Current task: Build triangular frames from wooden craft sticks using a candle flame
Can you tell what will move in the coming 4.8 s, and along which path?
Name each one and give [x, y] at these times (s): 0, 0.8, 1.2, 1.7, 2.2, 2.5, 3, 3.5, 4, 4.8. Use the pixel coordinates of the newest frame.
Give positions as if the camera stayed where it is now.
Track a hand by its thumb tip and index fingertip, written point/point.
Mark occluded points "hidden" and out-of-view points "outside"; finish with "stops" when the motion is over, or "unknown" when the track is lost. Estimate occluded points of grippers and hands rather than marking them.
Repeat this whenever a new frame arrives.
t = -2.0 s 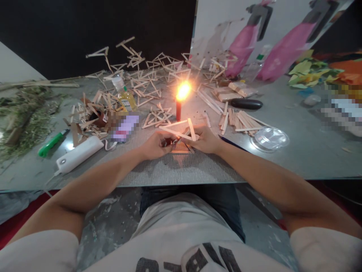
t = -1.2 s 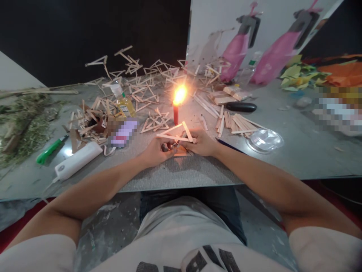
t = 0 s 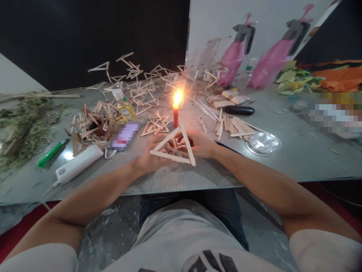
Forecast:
wooden craft-stick triangle frame: [177, 148] [186, 164] [193, 158] [195, 158] [198, 159] [195, 166] [198, 169] [196, 172] [194, 172] [194, 174]
wooden craft-stick triangle frame: [178, 144] [181, 142] [177, 142] [178, 144] [180, 146] [179, 140] [183, 143] [184, 148] stops
left hand: [175, 152]/[170, 154] [178, 155]/[178, 159] [175, 159]/[173, 146] [170, 155]/[167, 153] [173, 150]/[173, 148] [173, 144]/[172, 147] [176, 148]/[174, 150] [177, 152]/[177, 154] [176, 155]/[177, 150] [166, 143]/[170, 139]
right hand: [177, 150]/[175, 143] [182, 134]/[176, 130] [195, 145]/[195, 137] [204, 155]/[203, 157] [209, 164]/[202, 162] [206, 167]/[201, 158] [206, 172]/[207, 171] [203, 175]/[203, 171] [203, 177]/[202, 169] [212, 141]/[212, 139]

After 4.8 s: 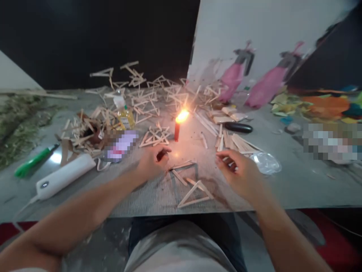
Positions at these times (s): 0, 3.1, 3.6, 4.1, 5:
translucent hot glue stick: [204, 140] [191, 124] stops
right hand: [215, 160]/[215, 157] [194, 129]/[194, 132] [192, 129]/[192, 129] [194, 129]/[193, 133] [193, 129]/[192, 133]

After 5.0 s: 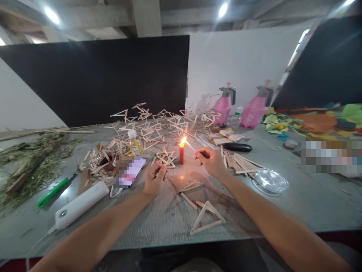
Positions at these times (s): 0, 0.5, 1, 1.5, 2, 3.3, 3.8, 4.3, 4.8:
translucent hot glue stick: [192, 149] [191, 148] [193, 149] [194, 149] [202, 155] [226, 153] [209, 179] [202, 188] [200, 190]
left hand: [164, 167]/[166, 174] [164, 169]/[167, 176] [185, 231]/[189, 218] [190, 220]/[187, 222] [183, 226]/[175, 223] [203, 237]/[190, 223] [203, 233]/[190, 228] [202, 233]/[191, 231] [200, 234]/[191, 230]
right hand: [196, 153]/[195, 156] [196, 153]/[195, 156] [196, 153]/[196, 156] [198, 153]/[198, 156] [202, 158]/[203, 158] [229, 147]/[233, 148] [213, 167]/[219, 174] [206, 184]/[211, 183] [204, 188]/[209, 185]

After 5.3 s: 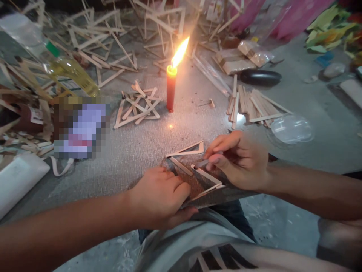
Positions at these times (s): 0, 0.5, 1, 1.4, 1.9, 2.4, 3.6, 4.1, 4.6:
translucent hot glue stick: [204, 162] [204, 162] [204, 163] [204, 164] [202, 164] [201, 164] [243, 133] [208, 108] [210, 102]
left hand: [196, 207]/[181, 198] [194, 200]/[180, 203] [193, 199]/[181, 203] [191, 200]/[179, 204] [190, 199]/[179, 204] [189, 199]/[178, 203] [191, 199]/[179, 203] [195, 222]/[178, 204] [188, 210]/[177, 203]
right hand: [209, 159]/[219, 154] [206, 162]/[213, 155] [206, 161]/[204, 160] [208, 166]/[200, 169] [209, 172]/[200, 174] [209, 171]/[200, 179] [269, 130]/[238, 129] [213, 115]/[219, 119] [207, 113]/[212, 114]

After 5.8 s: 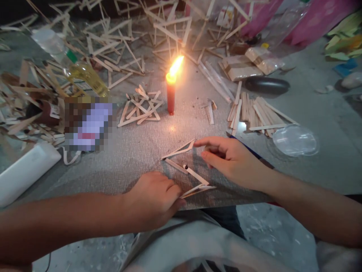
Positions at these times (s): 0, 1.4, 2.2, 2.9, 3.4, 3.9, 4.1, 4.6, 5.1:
right hand: [200, 154]/[193, 150] [200, 165]/[185, 167] [197, 167]/[183, 169] [190, 163]/[191, 168] [189, 161]/[198, 167] [192, 165]/[189, 167] [190, 164]/[192, 168] [194, 161]/[195, 168] [189, 165]/[187, 169]

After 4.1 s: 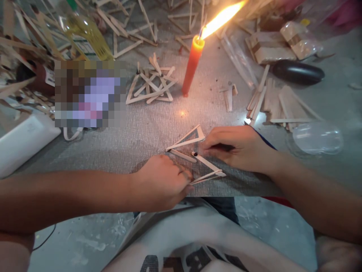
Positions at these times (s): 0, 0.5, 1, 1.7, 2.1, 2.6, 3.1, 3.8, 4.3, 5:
right hand: [204, 151]/[205, 156] [208, 149]/[208, 156] [202, 152]/[198, 156] [202, 149]/[205, 154] [204, 151]/[201, 155] [201, 153]/[199, 157] [199, 152]/[198, 155] [207, 150]/[200, 157] [207, 151]/[195, 156] [209, 148]/[194, 154]

